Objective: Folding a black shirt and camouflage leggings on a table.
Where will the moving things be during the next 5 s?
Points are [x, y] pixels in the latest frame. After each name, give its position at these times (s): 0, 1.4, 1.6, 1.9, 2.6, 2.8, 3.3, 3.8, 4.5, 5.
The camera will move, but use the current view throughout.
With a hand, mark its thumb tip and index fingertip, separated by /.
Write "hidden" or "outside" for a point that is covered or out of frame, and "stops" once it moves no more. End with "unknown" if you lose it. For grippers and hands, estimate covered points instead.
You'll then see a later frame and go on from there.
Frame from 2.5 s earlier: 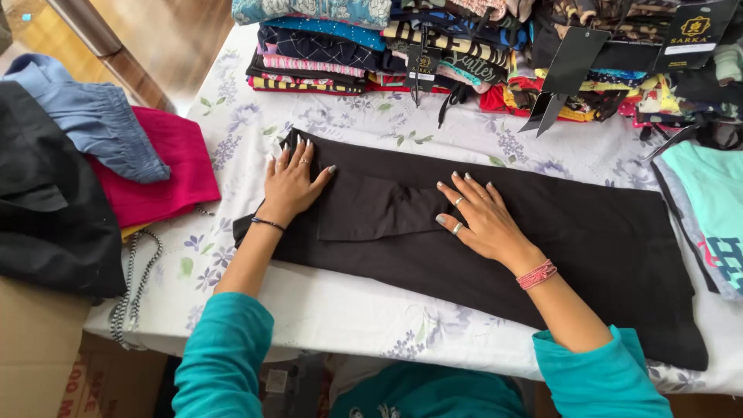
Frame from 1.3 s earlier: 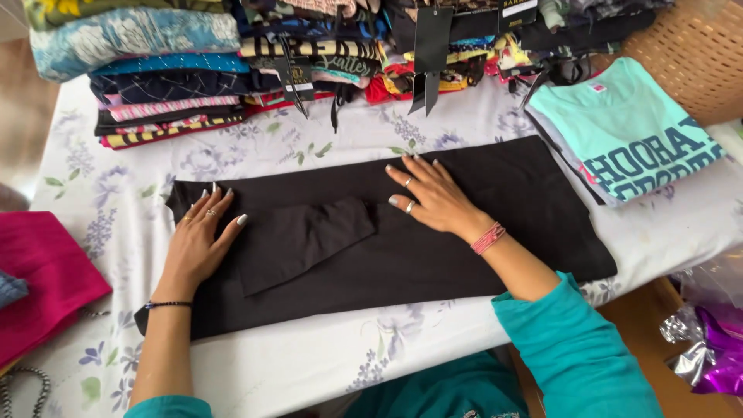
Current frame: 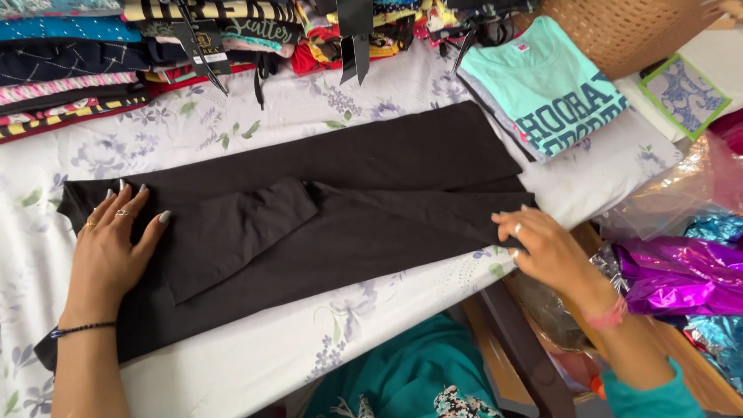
right hand: [512, 250]/[507, 236] [462, 204]/[461, 188] [439, 235]/[440, 205] [471, 231]/[473, 224] [499, 132]/[505, 123] [485, 144]/[497, 134] [355, 166]/[348, 150] [346, 165]/[349, 159] [458, 152]/[461, 145] [468, 130]/[470, 107]

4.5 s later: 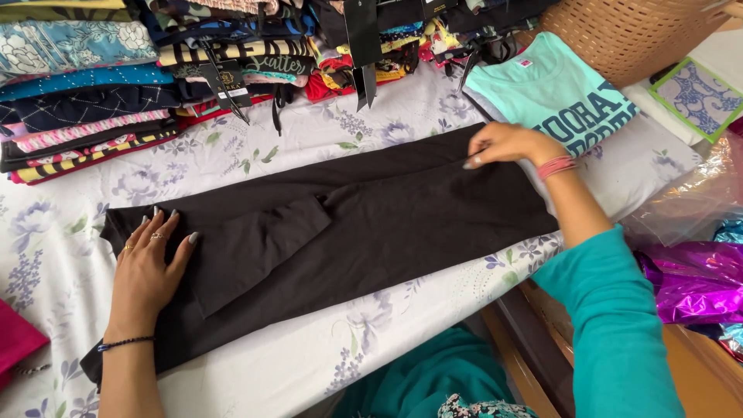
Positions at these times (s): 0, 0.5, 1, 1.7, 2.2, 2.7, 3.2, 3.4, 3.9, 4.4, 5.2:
black long-sleeved shirt: [329, 240] [329, 241] [327, 237] [325, 241] [285, 256] [274, 258] [275, 254] [280, 255] [294, 251] stops
left hand: [194, 239]/[173, 213] [191, 238]/[171, 213] [190, 235]/[172, 210] [187, 240]/[167, 216] [193, 243]/[171, 219] [194, 242]/[172, 219] [187, 243]/[161, 222] [230, 232]/[215, 213] [384, 261]/[361, 265] [410, 194]/[371, 154] [464, 276]/[448, 238]
right hand: [471, 167]/[474, 161] [480, 146]/[480, 124] [427, 212]/[423, 172] [504, 170]/[503, 162] [439, 211]/[399, 157] [379, 234]/[364, 198] [369, 245]/[345, 212] [362, 260]/[343, 206] [382, 212]/[369, 166] [389, 212]/[374, 167] [399, 156]/[410, 134]

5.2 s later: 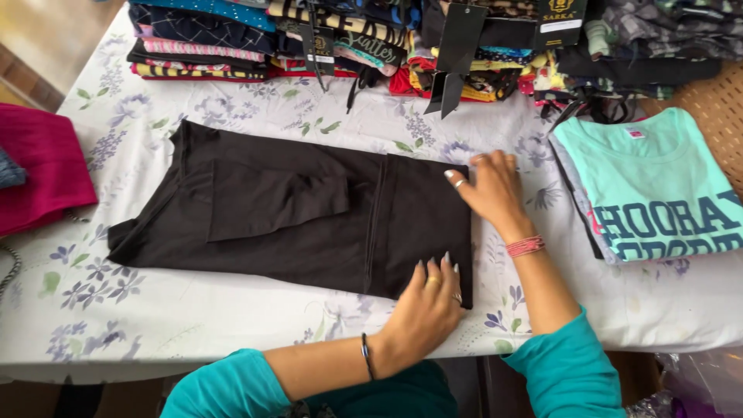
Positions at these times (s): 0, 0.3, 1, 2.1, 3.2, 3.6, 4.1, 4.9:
black long-sleeved shirt: [308, 216] [308, 218] [260, 201] [228, 201] [364, 211] [378, 224] stops
left hand: [457, 315]/[457, 271] [496, 300]/[456, 279] [374, 232]/[361, 222] [130, 230]/[94, 230] [246, 136]/[256, 120] [297, 166]/[295, 153] [353, 205]/[333, 151] [319, 177]/[286, 137]
right hand: [450, 174]/[472, 159] [449, 176]/[469, 194] [421, 94]/[415, 103] [183, 166]/[180, 124] [429, 117]/[419, 81] [433, 179]/[441, 160] [401, 179]/[427, 129] [386, 199]/[396, 155]

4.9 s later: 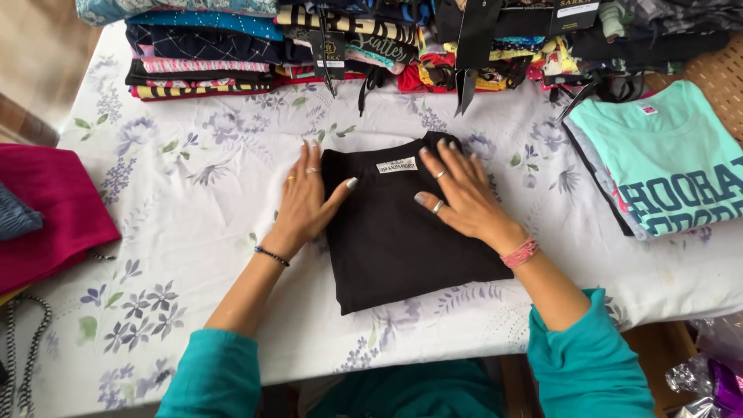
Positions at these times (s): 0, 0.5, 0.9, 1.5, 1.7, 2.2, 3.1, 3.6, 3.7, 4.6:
black long-sleeved shirt: [409, 226] [413, 225] [410, 224] [414, 230] [413, 227] [546, 170] [696, 148] [679, 154] [677, 153] [661, 161]
left hand: [350, 182]/[311, 144] [351, 209]/[324, 225] [343, 198]/[321, 185] [336, 221]/[354, 197] [343, 220]/[352, 174] [456, 209]/[469, 127] [602, 173]/[569, 134] [663, 157]/[635, 170] [656, 156]/[614, 159] [630, 176]/[603, 172]
right hand: [420, 198]/[426, 153] [459, 181]/[479, 181] [461, 178]/[478, 164] [474, 187]/[454, 169] [466, 190]/[451, 167] [599, 177]/[602, 124] outside outside outside [725, 165]/[731, 184]

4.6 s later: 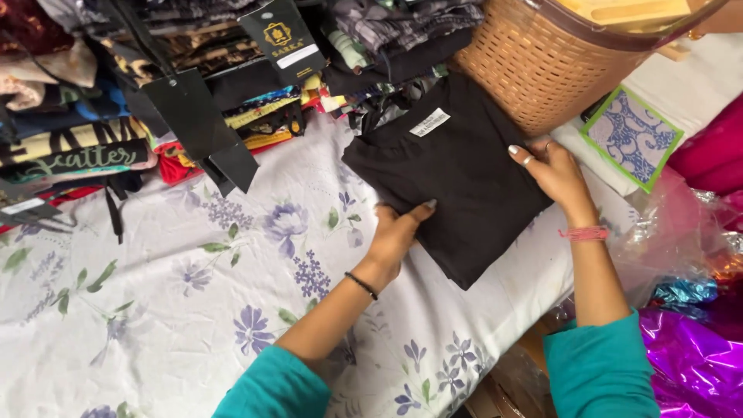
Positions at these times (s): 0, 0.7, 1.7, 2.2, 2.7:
black long-sleeved shirt: [455, 180] [463, 177] [473, 178] stops
left hand: [435, 204]/[419, 195] [415, 183]/[369, 143] [491, 228]/[466, 164] [425, 221]/[393, 157] [208, 370]/[156, 298]
right hand: [515, 150]/[529, 160] [523, 140]/[536, 138] [488, 165]/[505, 124] [501, 165]/[518, 130] [442, 251]/[455, 196]

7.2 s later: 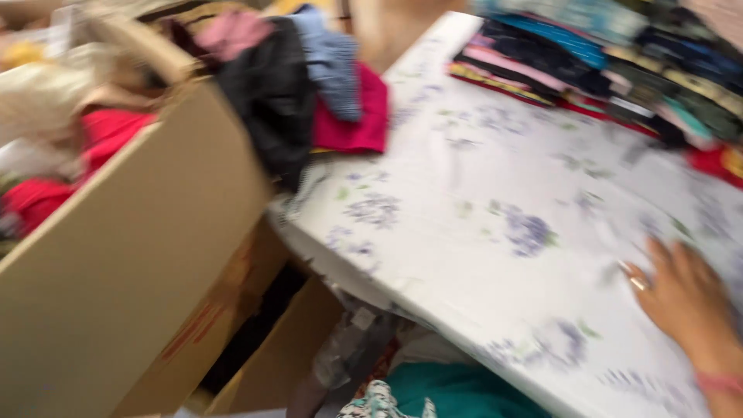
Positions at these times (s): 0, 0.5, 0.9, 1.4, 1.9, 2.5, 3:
camouflage leggings: hidden hidden [534, 217] [548, 226] [546, 206] [537, 203] [544, 205]
right hand: [634, 274]/[657, 243] [622, 272]/[654, 240] outside outside outside outside [740, 272]/[742, 250]

